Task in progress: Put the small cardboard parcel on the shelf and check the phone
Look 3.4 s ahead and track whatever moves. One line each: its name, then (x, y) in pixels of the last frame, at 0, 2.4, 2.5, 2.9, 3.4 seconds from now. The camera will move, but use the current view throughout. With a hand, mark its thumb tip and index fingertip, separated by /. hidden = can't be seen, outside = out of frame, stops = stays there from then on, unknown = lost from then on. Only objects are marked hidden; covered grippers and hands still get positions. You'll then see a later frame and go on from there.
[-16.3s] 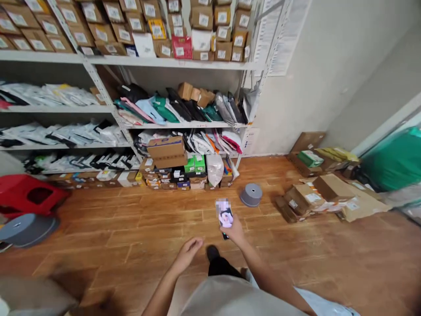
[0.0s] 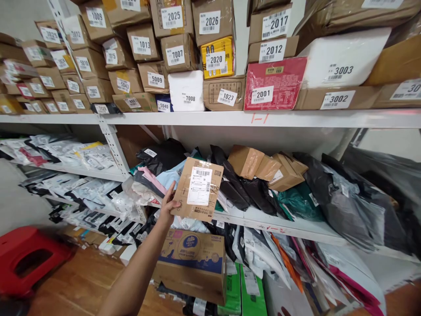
small cardboard parcel: (198, 189) (199, 166) stops
smartphone: hidden hidden hidden (264, 262) (253, 258)
left hand: (177, 203)/(176, 183) (184, 167)/(188, 169) unknown

